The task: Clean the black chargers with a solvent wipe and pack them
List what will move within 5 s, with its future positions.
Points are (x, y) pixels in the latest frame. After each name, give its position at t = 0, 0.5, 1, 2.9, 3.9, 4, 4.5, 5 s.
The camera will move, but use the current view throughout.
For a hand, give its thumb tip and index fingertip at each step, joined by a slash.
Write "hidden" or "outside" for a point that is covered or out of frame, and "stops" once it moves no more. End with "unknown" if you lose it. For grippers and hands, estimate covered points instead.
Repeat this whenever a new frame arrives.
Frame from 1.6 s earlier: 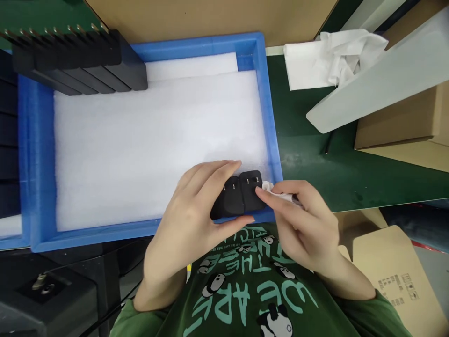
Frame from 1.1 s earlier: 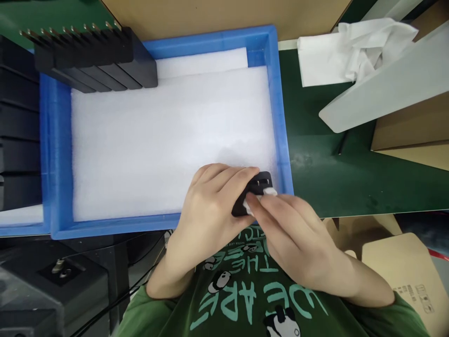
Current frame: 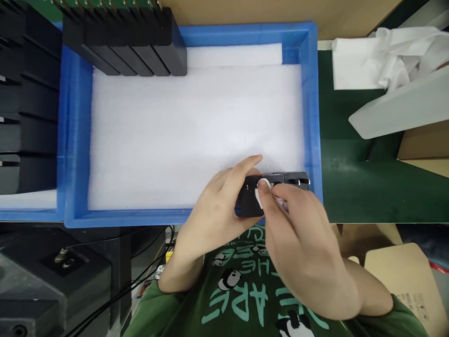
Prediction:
three black chargers: (272, 190) (283, 191) (282, 194) hidden (272, 186) (272, 187) (271, 188) (279, 193)
white cleaning wipe: (267, 193) (292, 200) (290, 207) (348, 166) (295, 173) (302, 170) (279, 168) (383, 212)
left hand: (257, 205)/(264, 157) (281, 207)/(289, 169) (287, 202)/(293, 174) unknown
right hand: (278, 208)/(267, 184) (309, 222)/(294, 199) (316, 241)/(290, 216) (363, 164)/(352, 157) (296, 171)/(285, 186) (307, 171)/(292, 181) (303, 162)/(285, 180) (394, 211)/(353, 204)

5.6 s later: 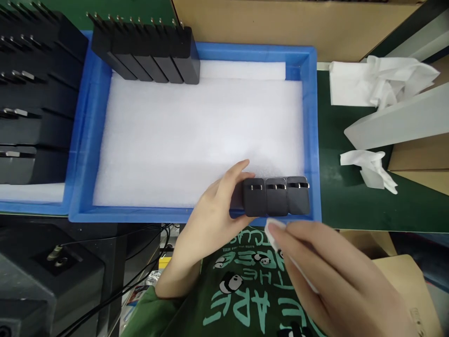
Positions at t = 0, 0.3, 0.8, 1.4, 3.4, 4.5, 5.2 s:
white cleaning wipe: (275, 233) (258, 256) (274, 253) (275, 202) (321, 246) (315, 210) (301, 219)
left hand: (251, 211)/(251, 161) (251, 211)/(251, 162) (251, 210)/(253, 166) (250, 208)/(254, 169) (255, 208)/(253, 169) (261, 213)/(257, 169) (286, 215)/(285, 179)
right hand: (288, 246)/(265, 225) (281, 242)/(252, 246) (298, 275)/(268, 248) (288, 229)/(269, 205) (327, 256)/(300, 235) (319, 225)/(300, 210) (306, 231)/(292, 219)

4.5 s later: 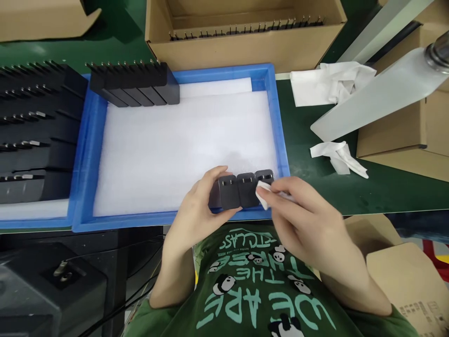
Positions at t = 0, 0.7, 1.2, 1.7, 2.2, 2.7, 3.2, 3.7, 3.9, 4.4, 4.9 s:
white cleaning wipe: (267, 194) (262, 205) (260, 200) (248, 202) (272, 184) (299, 164) (299, 164) (299, 164) (301, 158) (268, 185) (264, 191)
left hand: (239, 207)/(230, 168) (257, 206)/(252, 174) (257, 206)/(251, 174) (250, 203)/(249, 171) (251, 213)/(233, 157) (231, 210)/(218, 163) (245, 203)/(245, 174) (254, 208)/(244, 171) (252, 205)/(244, 173) (250, 204)/(245, 173) (249, 202)/(244, 175)
right hand: (279, 209)/(258, 196) (274, 217)/(258, 207) (269, 210)/(257, 199) (262, 214)/(247, 203) unknown

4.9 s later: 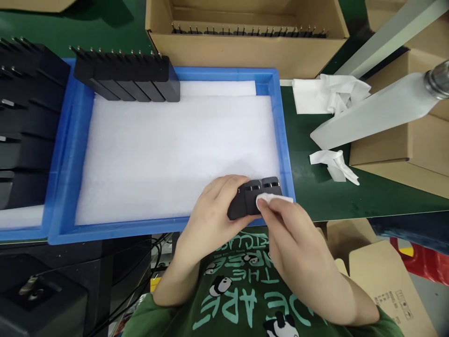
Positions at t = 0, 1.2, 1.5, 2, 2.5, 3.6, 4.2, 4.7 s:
three black chargers: (254, 197) (248, 204) (299, 222) (315, 251) (310, 224) (343, 208) stops
white cleaning wipe: (272, 199) (263, 163) (263, 163) (263, 163) (263, 163) (394, 261) (380, 283) (398, 279)
left hand: (255, 209)/(252, 182) (204, 185)/(217, 178) (297, 298)/(272, 223) (327, 289)/(334, 255) (325, 335)/(339, 284) (393, 276)/(420, 263) (374, 297)/(383, 278) (395, 281)/(409, 257)
right hand: (276, 222)/(259, 202) (237, 206)/(250, 186) (347, 208)/(302, 190) (351, 221)/(306, 202) (341, 217)/(298, 201) (386, 219)/(359, 199) (394, 215)/(353, 196) (412, 226)/(346, 204)

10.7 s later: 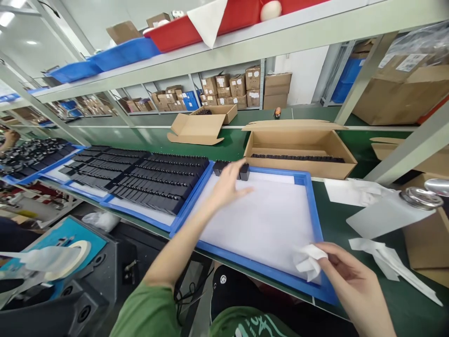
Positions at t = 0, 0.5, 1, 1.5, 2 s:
white cleaning wipe: (309, 260) (339, 296) (363, 286) (350, 278) (327, 262)
three black chargers: (239, 171) (239, 169) (266, 194) (285, 244) (289, 246)
left hand: (254, 190)/(250, 166) (246, 173)/(247, 165) (279, 213)/(270, 186) (300, 282)/(285, 219) (293, 268)/(294, 232)
right hand: (312, 253)/(308, 247) (356, 296)/(346, 283) (380, 286)/(378, 279) (369, 289)/(356, 279) (332, 273)/(348, 258)

